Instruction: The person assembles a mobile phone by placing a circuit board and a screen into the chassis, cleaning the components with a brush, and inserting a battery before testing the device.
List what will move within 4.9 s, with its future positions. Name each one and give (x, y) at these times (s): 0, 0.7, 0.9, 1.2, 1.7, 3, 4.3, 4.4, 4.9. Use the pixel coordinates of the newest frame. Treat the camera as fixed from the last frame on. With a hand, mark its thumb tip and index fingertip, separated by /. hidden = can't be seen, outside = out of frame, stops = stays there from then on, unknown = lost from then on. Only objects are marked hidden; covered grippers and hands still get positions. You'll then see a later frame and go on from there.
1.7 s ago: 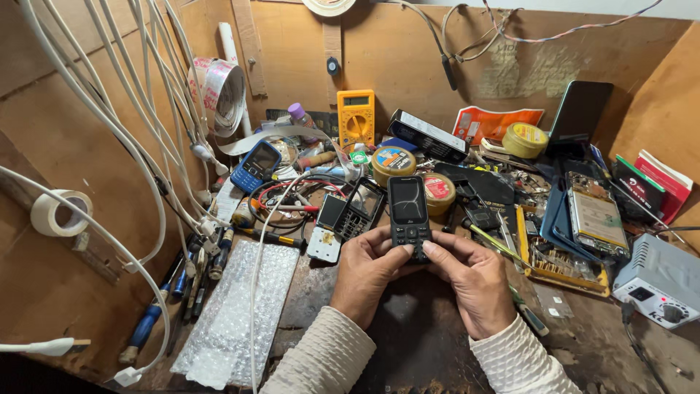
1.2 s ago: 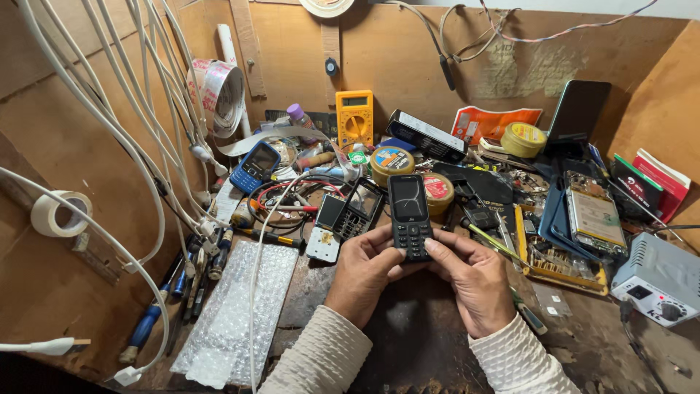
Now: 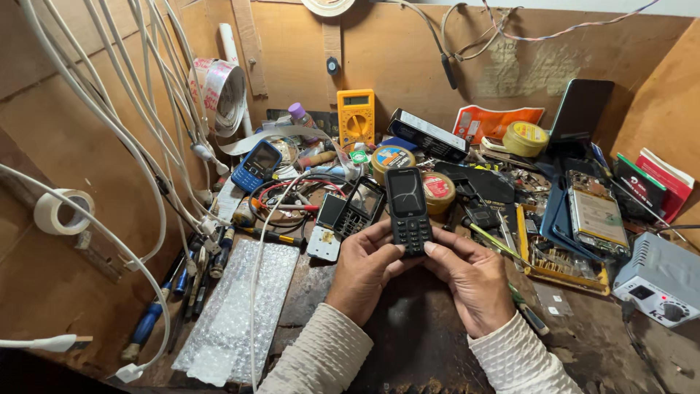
black keypad phone: (409, 210) (405, 210) (402, 210) (398, 209) (402, 210) (490, 191) stops
black phone front housing: (360, 209) (360, 209) (360, 209) (360, 209) (360, 209) (360, 209) (364, 205) (369, 217) (396, 251)
green and white toothbrush: (522, 305) (522, 305) (522, 305) (522, 305) (522, 305) (522, 305) (522, 305) (522, 305) (499, 282)
left hand: (403, 246)/(414, 220) (408, 247)/(411, 219) (404, 247)/(407, 221) (402, 245)/(404, 218) (403, 238)/(407, 221) (436, 257)/(429, 272) (349, 225)/(345, 210) (365, 249)/(343, 210) (406, 265)/(375, 247)
right hand: (435, 248)/(429, 229) (431, 246)/(425, 226) (430, 248)/(422, 227) (428, 249)/(420, 225) (434, 247)/(425, 225) (485, 204)/(502, 183) (405, 280)/(412, 264) (408, 272)/(417, 259) (498, 292)/(516, 284)

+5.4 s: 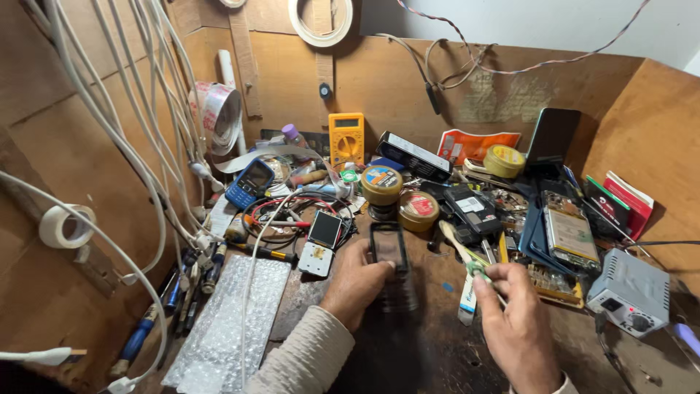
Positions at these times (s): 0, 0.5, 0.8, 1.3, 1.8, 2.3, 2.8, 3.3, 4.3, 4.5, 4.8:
black phone front housing: (392, 266) (381, 275) (387, 273) (384, 272) (375, 269) (373, 259) (372, 257) (363, 254) (372, 253) stops
green and white toothbrush: (477, 269) (383, 257) (400, 245) (388, 258) (408, 292) (379, 286) (401, 275) (386, 298) (413, 258) (412, 257) (419, 256)
left hand: (394, 266)/(395, 250) (383, 272)/(372, 229) (381, 272)/(371, 230) (379, 269)/(365, 227) (366, 241)/(367, 232) (339, 236)/(373, 233) (340, 234)/(362, 225) (327, 233)/(352, 224) (340, 229)/(369, 224) (342, 231)/(367, 223) (348, 228)/(371, 222)
right hand: (480, 278)/(489, 273) (398, 274)/(394, 242) (409, 265)/(405, 232) (408, 280)/(402, 254) (423, 314)/(426, 280) (393, 322)/(387, 278) (411, 310)/(407, 272) (400, 329)/(395, 289) (406, 271)/(405, 282) (407, 270)/(410, 282) (411, 270)/(412, 280)

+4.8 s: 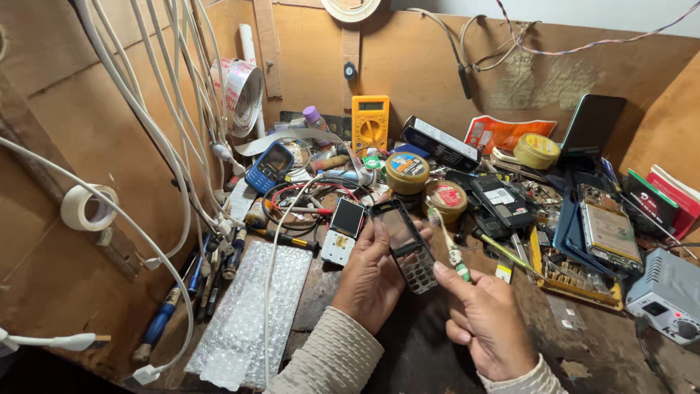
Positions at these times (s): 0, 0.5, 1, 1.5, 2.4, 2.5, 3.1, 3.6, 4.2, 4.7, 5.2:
black phone front housing: (406, 246) (407, 249) (417, 261) (422, 281) (422, 285) (421, 284) (431, 299) stops
phone circuit board with screen: (342, 231) (342, 231) (342, 231) (342, 231) hidden hidden (421, 249) (421, 263) (422, 257) (431, 261) (436, 259)
green and white toothbrush: (454, 254) (466, 252) (474, 269) (479, 284) stops
left hand: (378, 220)/(402, 215) (372, 221)/(400, 216) (382, 233)/(408, 227) (396, 245)/(396, 225) (350, 236)/(345, 222) (347, 232)/(342, 216) (413, 236)/(422, 226) (410, 248)/(424, 239) (416, 257)/(427, 235) (409, 249)/(431, 232) (416, 253)/(426, 224)
right hand: (442, 268)/(442, 279) (472, 263)/(469, 274) (478, 280)/(503, 266) (409, 305)/(437, 264) (406, 305)/(441, 267) (406, 305)/(441, 267) (418, 299)/(440, 274) (474, 278)/(492, 266) (409, 291)/(440, 250) (420, 294)/(441, 247) (424, 281)/(446, 248)

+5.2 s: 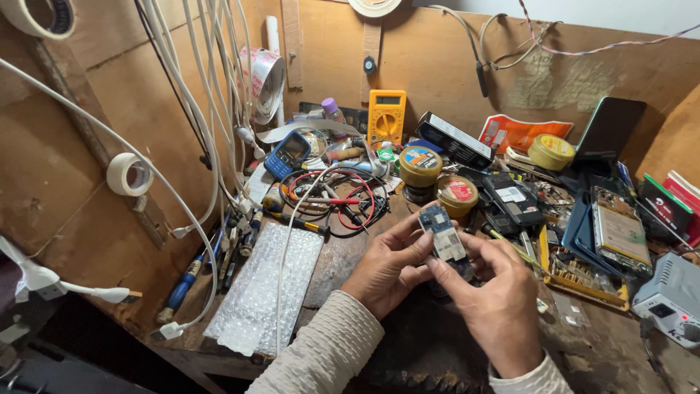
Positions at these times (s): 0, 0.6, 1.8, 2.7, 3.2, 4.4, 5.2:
black phone front housing: (442, 278) (442, 278) (442, 278) (442, 278) (442, 278) (431, 244) (415, 240)
phone circuit board with screen: (447, 242) (501, 248) (489, 300) (484, 286) (514, 267) (443, 272) (437, 242)
left hand: (428, 236)/(439, 210) (391, 208)/(407, 203) (492, 156)/(438, 122) (467, 140)/(433, 116) (412, 181)/(409, 195) (395, 219)/(393, 219) (400, 223)/(400, 223)
right hand: (435, 263)/(458, 233) (520, 236)/(472, 240) (504, 268)/(478, 257) (512, 275)/(471, 268) (545, 252)/(472, 259) (454, 288)/(457, 282) (428, 257)/(447, 236)

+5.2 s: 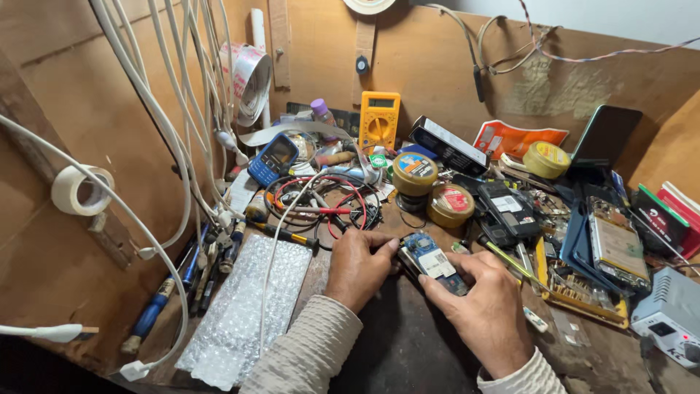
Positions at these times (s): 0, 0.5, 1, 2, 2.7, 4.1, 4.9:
black phone front housing: (412, 264) (414, 269) (417, 270) (424, 269) (427, 257) (410, 271) (412, 266)
phone circuit board with screen: (434, 264) (429, 267) (431, 265) (425, 264) (425, 251) (407, 265) (410, 261)
left hand: (395, 242)/(395, 240) (391, 243)/(395, 241) (389, 243)/(398, 238) (396, 243)/(396, 242) (386, 229)/(393, 221) (414, 254)/(404, 225) (411, 257)/(407, 216)
right hand: (426, 280)/(445, 257) (423, 285)/(441, 258) (425, 280)/(443, 255) (421, 279)/(432, 255) (464, 270)/(450, 268) (426, 274)/(427, 278) (424, 278)/(431, 277)

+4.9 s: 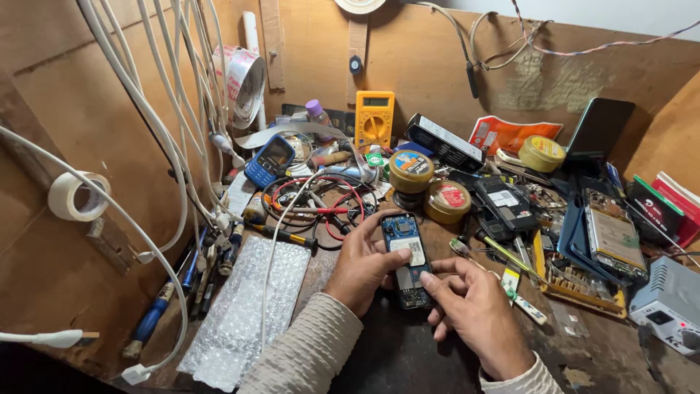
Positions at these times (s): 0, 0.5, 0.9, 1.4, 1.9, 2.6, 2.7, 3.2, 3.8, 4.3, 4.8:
black phone front housing: (409, 264) (413, 267) (411, 266) (410, 264) (417, 270) (424, 276) (424, 276) (423, 274) (419, 271) (422, 275) (427, 279)
phone circuit board with screen: (408, 258) (412, 262) (411, 260) (409, 258) (414, 264) (419, 269) (419, 269) (419, 268) (417, 266) (421, 270) (426, 273)
black phone rear chassis frame: hidden hidden hidden hidden hidden hidden hidden hidden (480, 221) (510, 189) (485, 234)
left hand: (409, 254)/(403, 214) (413, 257)/(410, 218) (410, 255)/(404, 215) (409, 255)/(398, 214) (416, 259)/(396, 246) (395, 250)/(385, 252) (408, 255)/(389, 255) (420, 272)/(391, 272) (417, 269)/(386, 265) (420, 274)/(386, 266) (414, 229)/(416, 198)
right hand: (422, 275)/(429, 274) (433, 256)/(440, 223) (493, 249)/(490, 237) (476, 291)/(479, 283) (451, 309)/(459, 292) (466, 311)/(472, 297) (465, 310)/(471, 298) (466, 302)/(470, 292) (479, 219)/(482, 219) (532, 185)/(524, 185) (516, 228)/(500, 234)

